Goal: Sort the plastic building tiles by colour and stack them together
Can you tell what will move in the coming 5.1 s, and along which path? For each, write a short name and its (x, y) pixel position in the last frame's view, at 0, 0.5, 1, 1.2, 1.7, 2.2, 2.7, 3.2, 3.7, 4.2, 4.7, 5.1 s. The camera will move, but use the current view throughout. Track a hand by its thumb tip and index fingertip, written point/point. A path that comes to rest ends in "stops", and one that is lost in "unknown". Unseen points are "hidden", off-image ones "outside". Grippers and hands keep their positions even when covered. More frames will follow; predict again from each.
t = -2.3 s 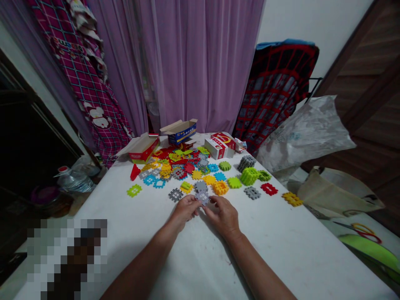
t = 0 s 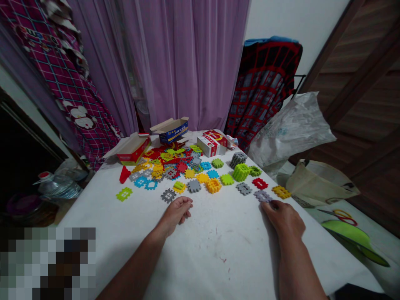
grey square tile with holes: (171, 172) (171, 172) (171, 172) (171, 172) (171, 172) (171, 172) (169, 175) (172, 185) (185, 193) (190, 190) stops
left hand: (193, 202)/(191, 203) (188, 198)/(186, 199) (156, 186)/(155, 188) (162, 184)/(161, 182) (169, 180)/(167, 172) (169, 180)/(167, 171) (166, 182)/(167, 172) (174, 192)/(174, 176) (180, 200)/(186, 182) (182, 197)/(187, 180) (186, 187)/(185, 187) (185, 187)/(185, 187)
right hand: (263, 202)/(269, 203) (264, 197)/(270, 195) (200, 192)/(198, 192) (193, 199)/(191, 199) (195, 198)/(192, 199) (196, 198)/(192, 199) (195, 198)/(192, 199) (195, 197)/(192, 192) (193, 201)/(193, 190) (195, 199)/(197, 192) stops

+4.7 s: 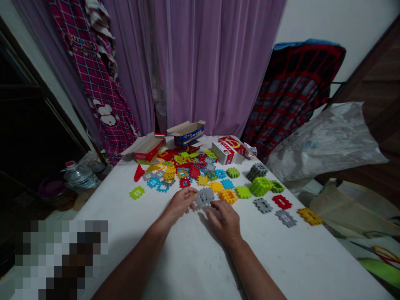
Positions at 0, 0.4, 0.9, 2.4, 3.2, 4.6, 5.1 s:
grey square tile with holes: (204, 198) (204, 199) (205, 197) (263, 204) stops
grey square tile with holes: (157, 173) (157, 173) (157, 173) (157, 173) (157, 173) (157, 173) (175, 186)
left hand: (200, 195)/(198, 194) (199, 194)/(198, 194) (202, 195)/(199, 194) (180, 184)/(179, 182) (180, 185)/(179, 182) (170, 189)/(170, 184) (174, 180)/(175, 183)
right hand: (209, 208)/(210, 205) (210, 210)/(211, 204) (207, 209)/(212, 207) (267, 211)/(273, 211) (271, 218)/(267, 217) (211, 216)/(206, 216) (210, 215)/(205, 215)

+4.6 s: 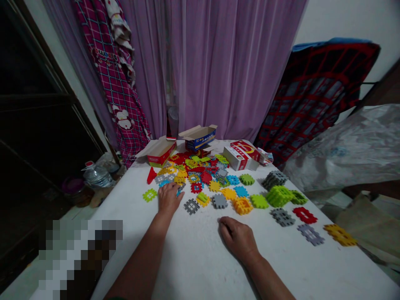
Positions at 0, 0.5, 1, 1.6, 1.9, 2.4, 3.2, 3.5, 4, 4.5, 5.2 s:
grey square tile with holes: (168, 178) (187, 191) (220, 210) (254, 211) (285, 215) stops
light grey square tile: hidden (168, 177) (168, 177) (168, 177) (168, 177) (168, 177) (168, 177) (168, 177) (169, 181) (167, 176) (228, 208)
left hand: (182, 193)/(181, 188) (186, 185)/(187, 187) (216, 204)/(212, 208) (213, 199)/(211, 203) (199, 189)/(197, 192) (194, 187)/(192, 190) (158, 184)/(159, 180) (172, 185)/(173, 180) (172, 186)/(169, 182) (166, 176)/(166, 178) (228, 214)/(222, 215)
right hand: (224, 225)/(219, 224) (224, 224)/(218, 223) (225, 220)/(227, 208) (257, 216)/(261, 212) (290, 221)/(296, 223) (287, 224)/(293, 223) (265, 221)/(263, 218) (255, 222)/(252, 219) (254, 221)/(252, 218) (258, 221)/(255, 218) (244, 218)/(240, 211)

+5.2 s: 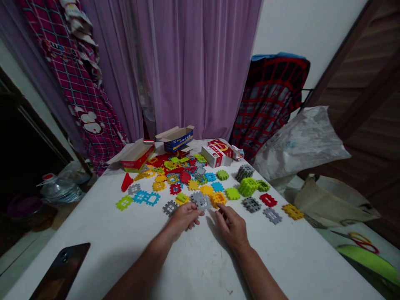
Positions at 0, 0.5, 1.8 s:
light grey square tile: (204, 205) (207, 208) (255, 201)
left hand: (204, 211)/(200, 212) (207, 214)/(205, 215) (189, 196)/(188, 196)
right hand: (218, 212)/(215, 206) (215, 212)/(214, 216) (255, 204)/(262, 205)

